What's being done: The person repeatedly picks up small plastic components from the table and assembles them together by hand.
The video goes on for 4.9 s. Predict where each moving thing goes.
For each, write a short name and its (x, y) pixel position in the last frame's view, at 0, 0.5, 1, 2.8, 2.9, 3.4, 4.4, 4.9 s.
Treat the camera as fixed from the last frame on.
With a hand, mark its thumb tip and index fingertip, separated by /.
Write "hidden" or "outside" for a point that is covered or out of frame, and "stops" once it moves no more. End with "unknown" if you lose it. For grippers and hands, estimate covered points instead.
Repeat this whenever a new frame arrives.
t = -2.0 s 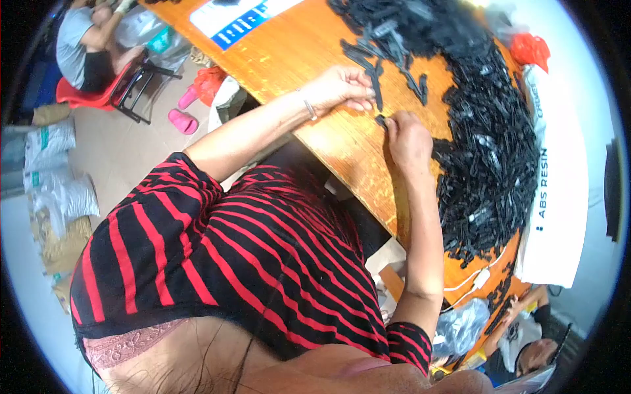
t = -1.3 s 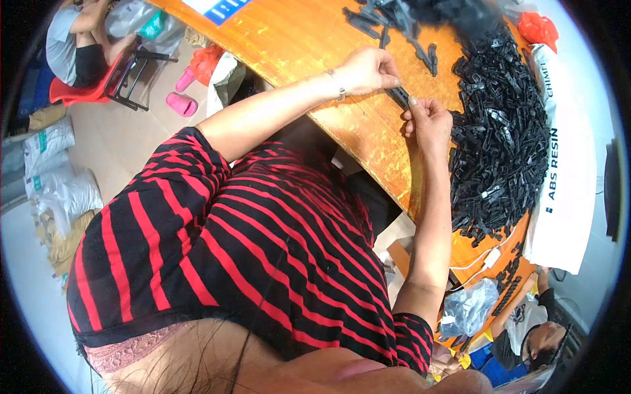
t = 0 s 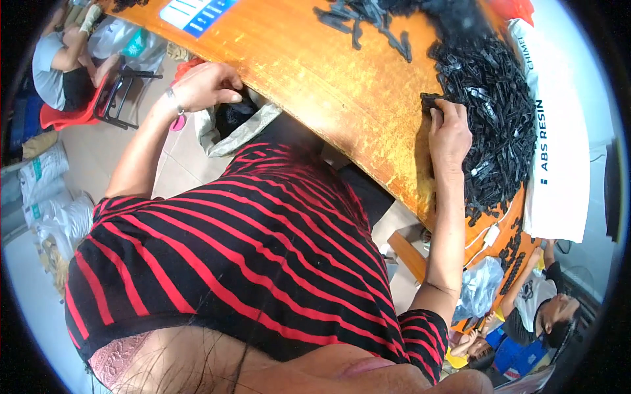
long black plastic clip arm: (356, 34) (356, 34) (372, 52) (361, 86) (360, 86) (364, 96) hidden hidden
short black plastic clip piece: (430, 101) (403, 87) (377, 73) (361, 91) (361, 90) (365, 98) hidden hidden
short black plastic clip piece: hidden hidden hidden (423, 104) (423, 104) (423, 104) (421, 102) (360, 95)
left hand: (243, 95)/(238, 88) (353, 36)/(351, 29) (363, 52)/(359, 47) (357, 73)/(348, 71) (357, 72)/(348, 70) (359, 75)/(354, 72) (242, 78)/(241, 69) (326, 30)/(331, 23)
right hand: (434, 110)/(437, 105) (405, 92)/(409, 90) (377, 83)/(379, 79) (369, 89)/(379, 96) (369, 88)/(379, 95) (372, 97)/(382, 103) (424, 111)/(431, 106) (368, 98)/(371, 97)

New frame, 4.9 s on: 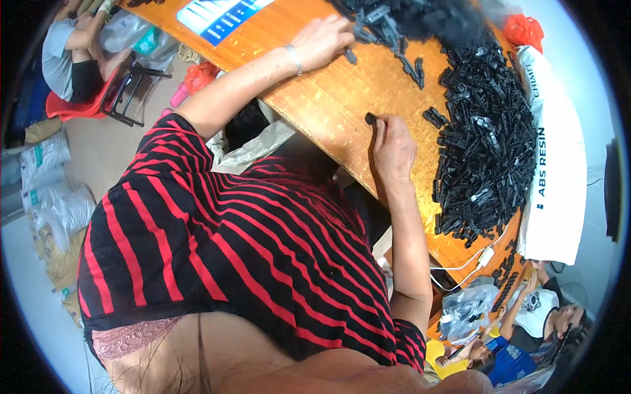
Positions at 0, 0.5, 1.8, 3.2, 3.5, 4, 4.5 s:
long black plastic clip arm: (349, 53) (380, 113) (380, 124) hidden hidden hidden hidden
short black plastic clip piece: (372, 119) (383, 126) (379, 128) hidden hidden hidden hidden
long black plastic clip arm: hidden hidden hidden (370, 66) (383, 105) (377, 111) (377, 113)
short black plastic clip piece: (433, 119) (433, 119) (433, 119) (433, 119) (433, 119) (375, 115) (376, 117)
left hand: (343, 50)/(348, 44) (384, 109)/(380, 111) (376, 113)/(368, 106) (361, 65)/(361, 58) (381, 96)/(378, 90) (376, 102)/(368, 97) (375, 101)/(365, 95)
right hand: (379, 122)/(382, 121) (391, 119)/(397, 112) (387, 125)/(396, 134) (392, 104)/(397, 99) (394, 103)/(392, 107) (385, 112)/(388, 119) (384, 113)/(393, 121)

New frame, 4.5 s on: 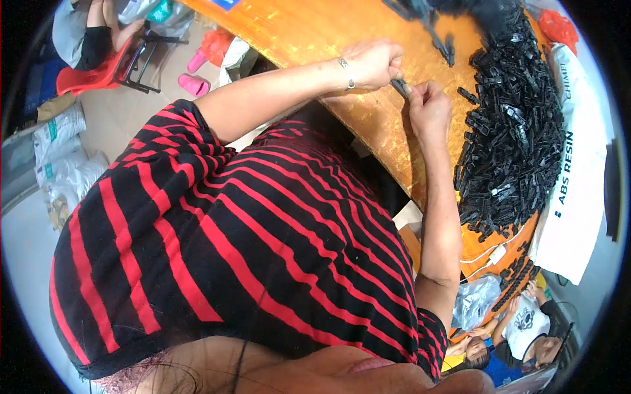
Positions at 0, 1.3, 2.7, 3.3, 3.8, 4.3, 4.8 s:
long black plastic clip arm: hidden (398, 9) (411, 64) (407, 83) (407, 86) (393, 86) (353, 85)
short black plastic clip piece: hidden (470, 85) (412, 88) (406, 88) (406, 90) (394, 93) (352, 89)
left hand: (399, 74)/(389, 66) (388, 15)/(392, 6) (405, 63)/(410, 58) (410, 70)/(404, 66) (407, 73)/(398, 65) (393, 93)/(390, 87) (350, 96)/(349, 84)
right hand: (408, 88)/(417, 97) (467, 91)/(475, 88) (425, 77)/(420, 79) (417, 85)/(418, 93) (413, 89)/(421, 100) (404, 100)/(412, 100) (360, 101)/(375, 93)

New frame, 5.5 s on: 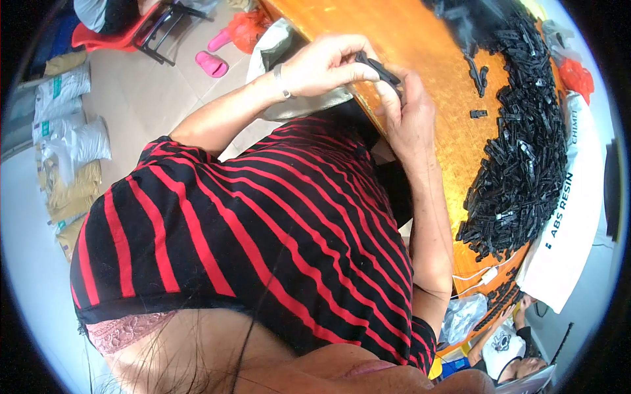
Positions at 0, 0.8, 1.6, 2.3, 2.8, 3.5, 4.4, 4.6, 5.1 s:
long black plastic clip arm: (474, 75) (474, 75) (465, 94) (446, 104) (442, 104) (438, 104) hidden hidden hidden
short black plastic clip piece: (478, 113) (478, 114) (447, 105) (445, 107) (441, 107) (439, 109) hidden hidden hidden
long black plastic clip arm: (483, 80) (483, 80) (483, 80) (483, 80) (483, 80) (483, 80) (483, 80) (483, 80) (468, 87)
short black plastic clip piece: hidden hidden hidden hidden hidden hidden (478, 118) (472, 114) (447, 122)
left hand: (370, 77)/(374, 67) (426, 67)/(432, 59) (458, 92)/(463, 82) (445, 95)/(441, 91) (443, 95)/(436, 90) (440, 113)/(433, 108) (409, 68)/(408, 59) (461, 74)/(467, 68) (466, 83)/(468, 76)
right hand: (377, 84)/(388, 71) (484, 124)/(486, 118) (476, 106)/(485, 109) (458, 106)/(457, 111) (450, 105)/(453, 115) (450, 114)/(453, 120) (486, 128)/(494, 124) (480, 126)/(493, 130) (451, 122)/(457, 135)

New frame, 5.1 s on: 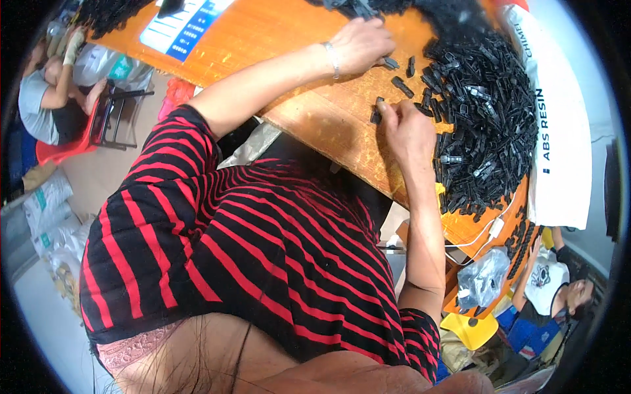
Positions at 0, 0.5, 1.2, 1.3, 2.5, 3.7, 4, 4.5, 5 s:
long black plastic clip arm: (387, 62) (347, 79) (375, 80) (381, 79) (366, 90) (364, 91) (368, 103) (369, 104) (325, 109)
short black plastic clip piece: (378, 110) (366, 90) (358, 91) (358, 91) (364, 94) (366, 95) (369, 107) (370, 108) (330, 115)
left hand: (384, 59)/(382, 52) (350, 70)/(351, 76) (360, 71)/(358, 72) (361, 76)/(356, 73) (354, 83)/(345, 84) (360, 92)/(353, 83) (368, 110)/(360, 101) (368, 112)/(365, 98) (323, 108)/(323, 102)
right hand: (382, 108)/(395, 116) (365, 99)/(373, 94) (392, 88)/(390, 90) (396, 89)/(394, 91) (372, 86)/(378, 93) (382, 92)/(389, 101) (381, 106)/(385, 109) (381, 111)/(383, 113) (367, 126)/(365, 128)

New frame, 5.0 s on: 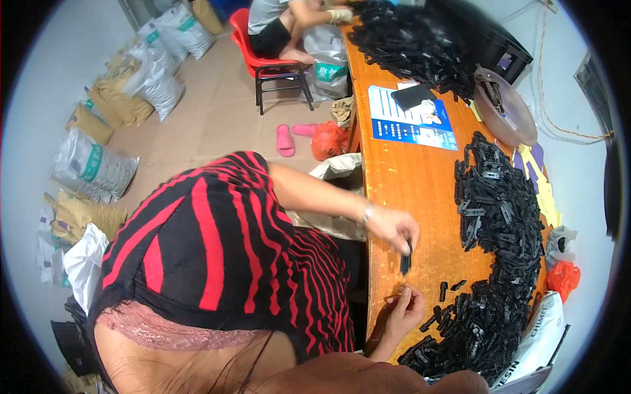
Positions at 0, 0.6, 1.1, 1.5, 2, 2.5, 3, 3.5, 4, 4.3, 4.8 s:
short black plastic clip piece: (443, 291) (443, 291) (444, 288) (433, 282) (413, 277) stops
long black plastic clip arm: hidden hidden hidden hidden (433, 256) (434, 268) (418, 283) stops
bunch of black plastic clip arms: hidden hidden (471, 195) (462, 225) (454, 250) (447, 247) stops
left hand: (406, 255)/(408, 252) (342, 164)/(346, 162) (458, 194)/(476, 176) (444, 227)/(465, 211) (428, 253)/(435, 248) (434, 268)/(430, 264) (427, 276)/(426, 271) (420, 272)/(416, 265) (417, 271)/(414, 264) (416, 271)/(415, 263) (410, 286)/(418, 276)
right hand: (408, 289)/(404, 289) (403, 290)/(399, 290) (442, 290)/(453, 287) (429, 286)/(437, 285) (410, 280)/(418, 281) (422, 278)/(431, 271) (419, 291)/(414, 292) (418, 286)/(414, 292) (414, 285)/(411, 293) (415, 285)/(413, 294) (415, 291)/(427, 288)

